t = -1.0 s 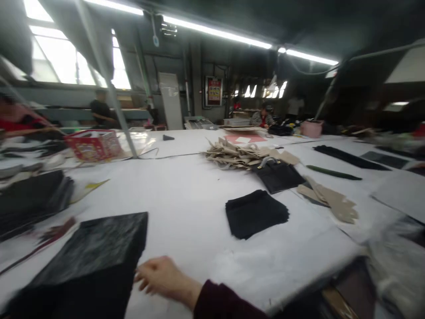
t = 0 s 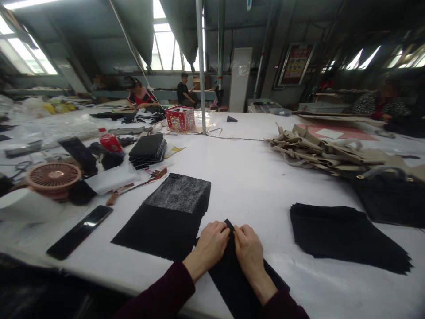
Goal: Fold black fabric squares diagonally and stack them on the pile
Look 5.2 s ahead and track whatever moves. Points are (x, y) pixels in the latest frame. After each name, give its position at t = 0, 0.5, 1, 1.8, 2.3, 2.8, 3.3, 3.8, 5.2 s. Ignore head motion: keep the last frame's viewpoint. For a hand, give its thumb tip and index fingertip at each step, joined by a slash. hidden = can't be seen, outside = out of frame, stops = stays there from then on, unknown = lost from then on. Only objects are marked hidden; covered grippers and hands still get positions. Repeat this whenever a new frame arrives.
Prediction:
black fabric piece: (236, 275) (236, 264) (234, 259) (233, 256) (236, 260) (237, 272) (241, 273) (245, 278) (253, 282)
left hand: (227, 237)/(230, 236) (223, 235)/(234, 225) (221, 234)/(232, 224) (222, 233)/(230, 222) (222, 231)/(232, 222) (223, 235)/(233, 226) (223, 232)/(233, 223) (225, 236)/(239, 227) (238, 251)/(255, 245)
right hand: (238, 233)/(233, 228) (236, 236)/(230, 230) (235, 235)/(230, 225) (235, 236)/(229, 228) (235, 236)/(230, 228) (240, 241)/(233, 233) (242, 237)/(236, 231) (248, 244)/(242, 236) (268, 268)/(260, 256)

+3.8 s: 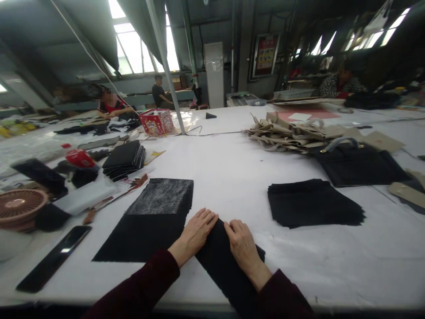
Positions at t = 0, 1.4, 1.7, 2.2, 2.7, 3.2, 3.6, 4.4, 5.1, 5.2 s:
left hand: (208, 228)/(221, 217) (221, 239)/(236, 230) (222, 242)/(241, 235) (226, 243)/(248, 238) (229, 249)/(253, 242) (231, 251)/(258, 244) (229, 252)/(258, 246) (230, 253)/(258, 247) (245, 246)/(252, 246) (255, 252)/(259, 252)
right hand: (230, 231)/(224, 225) (249, 247)/(241, 239) (253, 251)/(245, 242) (258, 256)/(252, 245) (265, 261)/(258, 250) (269, 265)/(262, 254) (271, 268)/(263, 257) (272, 271)/(263, 253) (271, 280)/(260, 266) (271, 280)/(260, 268)

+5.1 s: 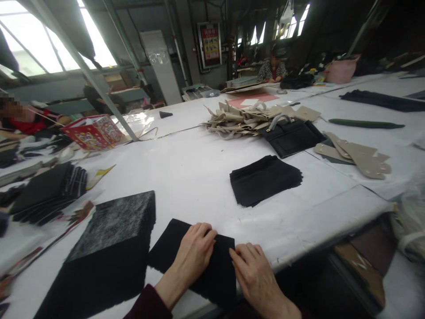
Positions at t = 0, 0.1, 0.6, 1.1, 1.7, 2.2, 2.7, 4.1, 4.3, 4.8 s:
left hand: (211, 241)/(219, 238) (222, 242)/(226, 241) (226, 239)/(225, 240) (227, 240)/(229, 244) (224, 238)/(228, 240) (220, 235)/(223, 239) (219, 235)/(224, 228) (223, 242)/(236, 232) stops
right hand: (238, 263)/(228, 255) (239, 263)/(228, 256) (238, 247)/(235, 237) (240, 248)/(239, 245) (232, 242)/(227, 241) (231, 244)/(224, 239) (242, 237)/(234, 230) (239, 227)/(237, 232) (241, 229)/(238, 234) (243, 233)/(236, 231)

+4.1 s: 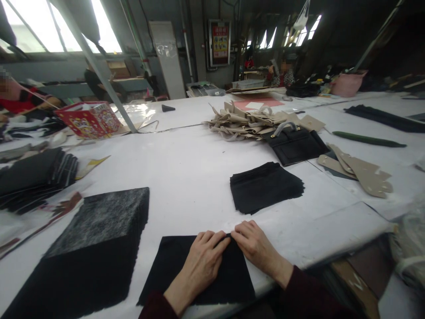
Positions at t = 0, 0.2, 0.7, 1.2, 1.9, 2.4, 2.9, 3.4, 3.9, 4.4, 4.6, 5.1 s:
black fabric piece: (198, 269) (198, 269) (198, 269) (198, 269) (205, 263) (245, 247) (262, 191) (249, 189) stops
black fabric piece: (76, 279) (76, 279) (76, 279) (76, 279) (76, 279) (76, 279) (76, 279) (76, 279) (38, 303) (23, 311) (24, 310) (14, 308)
left hand: (219, 251)/(233, 241) (220, 250)/(232, 237) (218, 252)/(232, 238) (219, 252)/(233, 238) (185, 239)/(184, 240) unknown
right hand: (237, 236)/(233, 241) (238, 238)/(235, 243) (241, 242)/(233, 240) (243, 245)/(229, 233) (231, 239)/(220, 226) (265, 233)/(256, 228) (274, 168)/(267, 163) unknown

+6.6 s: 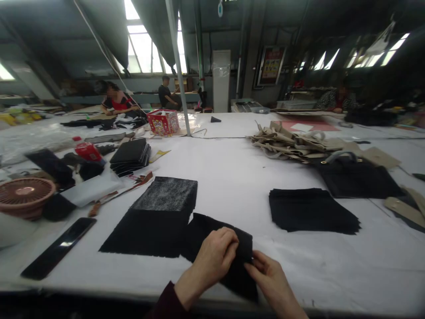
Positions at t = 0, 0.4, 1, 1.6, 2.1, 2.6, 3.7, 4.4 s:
black fabric piece: (220, 253) (240, 267) (240, 256) (235, 250) (233, 245) (233, 245) (236, 255) (244, 262)
left hand: (231, 244)/(236, 245) (231, 259)/(242, 249) (222, 233)/(229, 232) (221, 229)/(229, 218) (220, 228)/(227, 219) (220, 227)/(226, 219) (217, 223)/(227, 214) (220, 227)/(236, 219)
right hand: (245, 263)/(239, 253) (269, 250)/(267, 242) (236, 229)/(234, 226) (235, 228)/(228, 221) (234, 230)/(226, 222) (233, 229)/(226, 224) (235, 223)/(229, 219) (247, 233)/(240, 228)

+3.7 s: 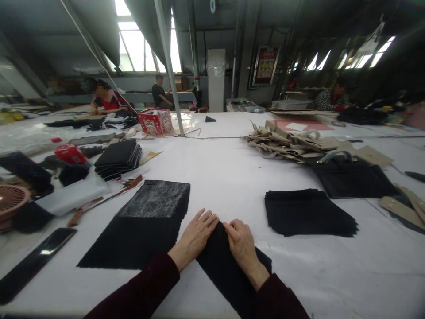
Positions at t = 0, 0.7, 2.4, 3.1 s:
left hand: (209, 230)/(221, 220) (213, 234)/(230, 225) unknown
right hand: (229, 229)/(223, 225) (242, 240)/(234, 235) (259, 261)/(258, 259) (267, 264)/(259, 255)

